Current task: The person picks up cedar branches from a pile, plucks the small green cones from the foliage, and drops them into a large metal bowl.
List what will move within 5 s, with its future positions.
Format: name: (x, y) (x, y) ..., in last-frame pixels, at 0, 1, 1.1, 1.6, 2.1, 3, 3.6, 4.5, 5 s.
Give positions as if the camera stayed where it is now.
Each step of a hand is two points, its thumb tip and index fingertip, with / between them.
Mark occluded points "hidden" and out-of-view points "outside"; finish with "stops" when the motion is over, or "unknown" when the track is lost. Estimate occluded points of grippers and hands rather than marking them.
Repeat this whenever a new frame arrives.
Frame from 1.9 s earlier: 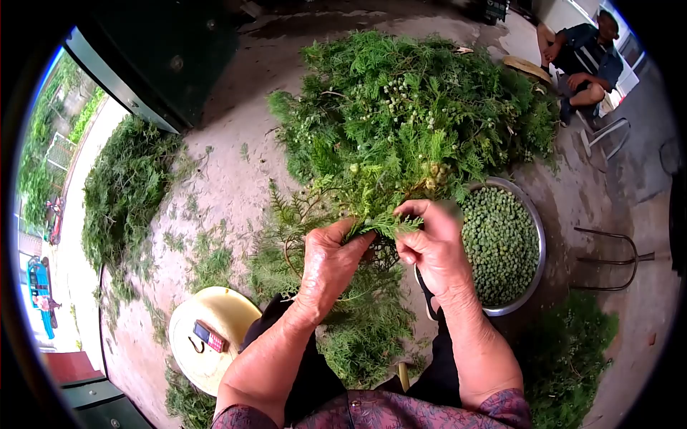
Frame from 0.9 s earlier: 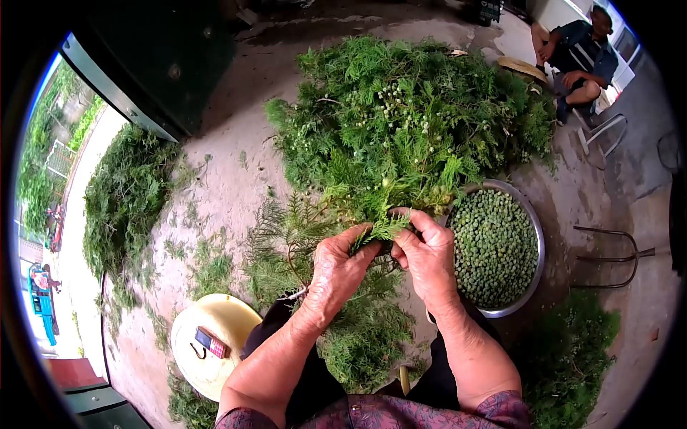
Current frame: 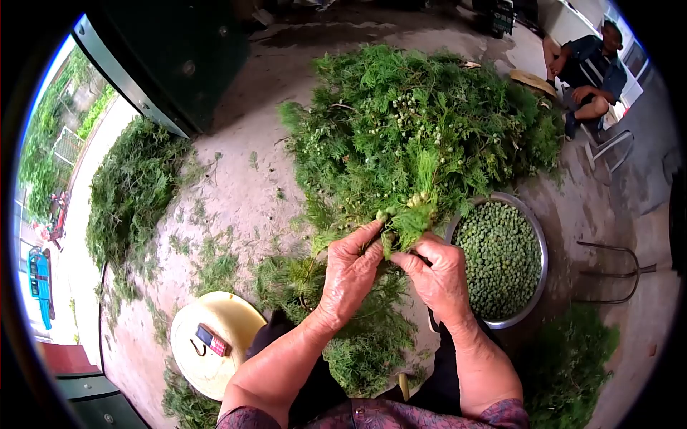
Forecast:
cedar branch with green cones: (381, 231) (396, 242) (393, 239) (379, 246) (376, 264) (354, 391) (367, 394) (350, 413) (351, 408)
left hand: (387, 239)/(387, 223) (396, 245)/(398, 245) (376, 230)/(377, 235) (342, 210)/(357, 212) (327, 222)/(348, 225) (326, 413)/(320, 401) (340, 393)/(338, 383) (361, 418)/(361, 410) (354, 413)/(351, 398)
right hand: (396, 256)/(402, 250) (482, 215)/(472, 215) (502, 216)/(499, 210) (534, 236)/(537, 234) (395, 296)/(415, 268) (354, 414)/(349, 406) outside (377, 414)/(375, 400) (409, 415)/(404, 403)

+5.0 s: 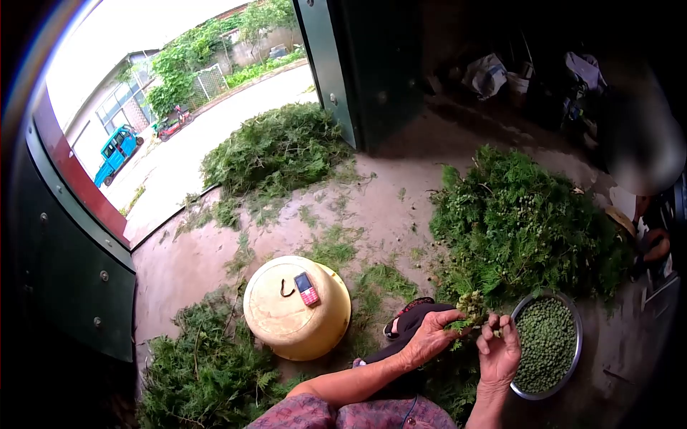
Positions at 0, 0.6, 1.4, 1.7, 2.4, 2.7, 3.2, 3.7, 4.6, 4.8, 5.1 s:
left hand: (465, 330)/(467, 320) (463, 335)/(468, 324) (459, 332)/(465, 325) (461, 331)/(465, 321) (445, 316)/(447, 314) (444, 308)/(444, 318) (460, 326)/(457, 324) (465, 332)/(467, 327) (452, 337)/(457, 324) (457, 339)/(463, 320) (466, 341)/(468, 326)
right hand: (505, 327)/(505, 317) (480, 325)/(482, 311) (488, 322)/(499, 315) (501, 320)/(498, 316) (498, 325)/(494, 323) (466, 340)/(471, 331) (491, 329)/(485, 321) (480, 326)/(473, 320) (471, 332)/(469, 333) (478, 332)/(475, 333) (481, 331)/(477, 328)

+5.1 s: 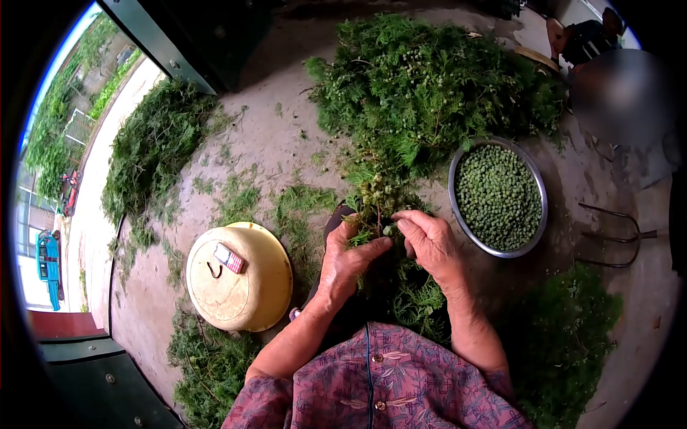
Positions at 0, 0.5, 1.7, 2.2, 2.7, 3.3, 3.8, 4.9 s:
cedar branch with green cones: (380, 227) (376, 225) (400, 237) (392, 233) (377, 230) (362, 222) (372, 230) (377, 235)
left hand: (387, 243)/(382, 223) (379, 239)/(375, 222) (367, 215)/(365, 217) (365, 213)/(365, 217) (353, 223)/(355, 221) (365, 229)/(362, 225) (362, 224)/(359, 227) (369, 225)/(366, 226)
right hand: (400, 223)/(396, 220) (418, 214)/(411, 213) (565, 175)/(554, 170) (542, 189)/(541, 183) (423, 222)/(416, 213) (367, 229)/(384, 212) (398, 212)/(392, 203) (412, 205)/(404, 200)

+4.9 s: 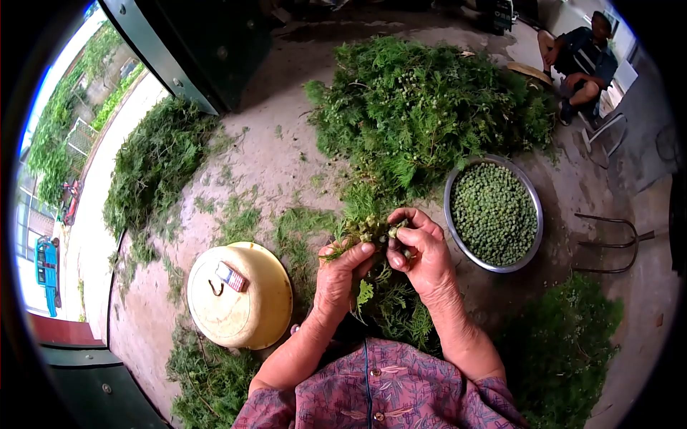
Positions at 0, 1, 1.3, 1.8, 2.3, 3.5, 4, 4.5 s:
cedar branch with green cones: (374, 253) (379, 260) (380, 264) (385, 266) (388, 263) (399, 260) (384, 257) (384, 258)
left hand: (365, 245)/(363, 245) (368, 248)/(364, 247) (359, 248)/(361, 254) (367, 247)/(366, 251) (377, 250)/(375, 252) (387, 244)/(385, 248) (379, 249)/(378, 253) (391, 249)/(394, 247)
right hand: (405, 225)/(398, 221) (404, 220)/(403, 222) (396, 232)/(387, 225) (425, 217)/(421, 214) (406, 227)/(401, 228) (527, 196)/(532, 188) (373, 250)/(388, 214) (391, 224)/(399, 221)

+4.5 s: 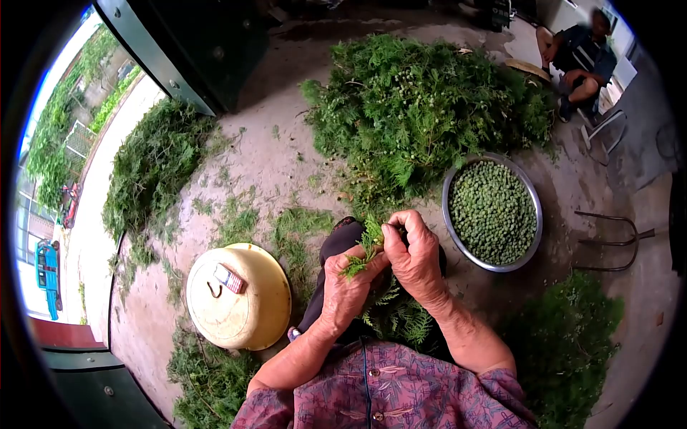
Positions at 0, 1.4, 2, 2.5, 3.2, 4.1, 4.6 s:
cedar branch with green cones: (378, 263) (387, 275) (390, 276) (388, 276) (381, 271) (371, 274) (369, 277)
left hand: (386, 254)/(388, 251) (376, 254)/(374, 266) (384, 257)/(380, 263) (381, 259)/(376, 264) (368, 247)/(361, 249) (369, 258)/(364, 252) (356, 258)/(354, 248)
right hand: (385, 229)/(393, 225) (442, 211)/(430, 211) (392, 247)/(390, 235) (394, 249)/(388, 234) (508, 199)/(501, 197) (385, 240)/(385, 231) (371, 261)/(362, 243)

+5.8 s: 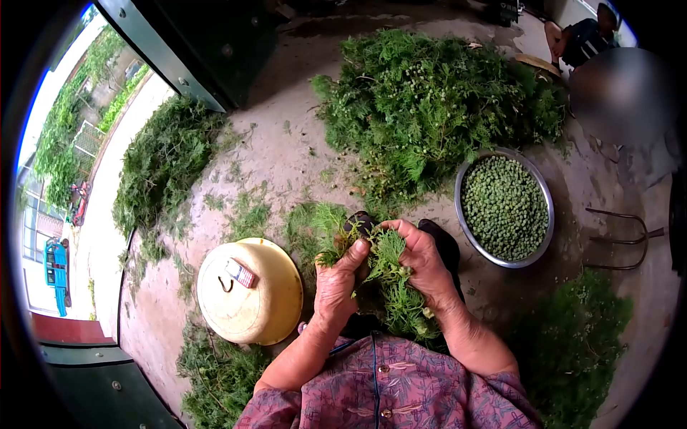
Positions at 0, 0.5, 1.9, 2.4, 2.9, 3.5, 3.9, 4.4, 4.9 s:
cedar branch with green cones: (381, 266) (393, 264) (374, 259) (369, 256) (362, 264) (344, 267) (347, 268) (341, 263) (334, 254)
left hand: (362, 241)/(360, 235) (366, 234)/(364, 238) (380, 261)/(381, 253) (372, 256)/(372, 249) (357, 253)/(356, 246) (323, 247)/(329, 242) (310, 244)/(314, 243) (338, 271)/(319, 255) (335, 260)/(334, 260)
right hand: (388, 241)/(375, 231) (450, 207)/(448, 204) (389, 257)/(382, 235) (379, 256)/(378, 236) (407, 223)/(410, 210) (514, 181)/(508, 178) (367, 279)/(371, 271) (352, 280)/(351, 277) (350, 280)/(349, 269)

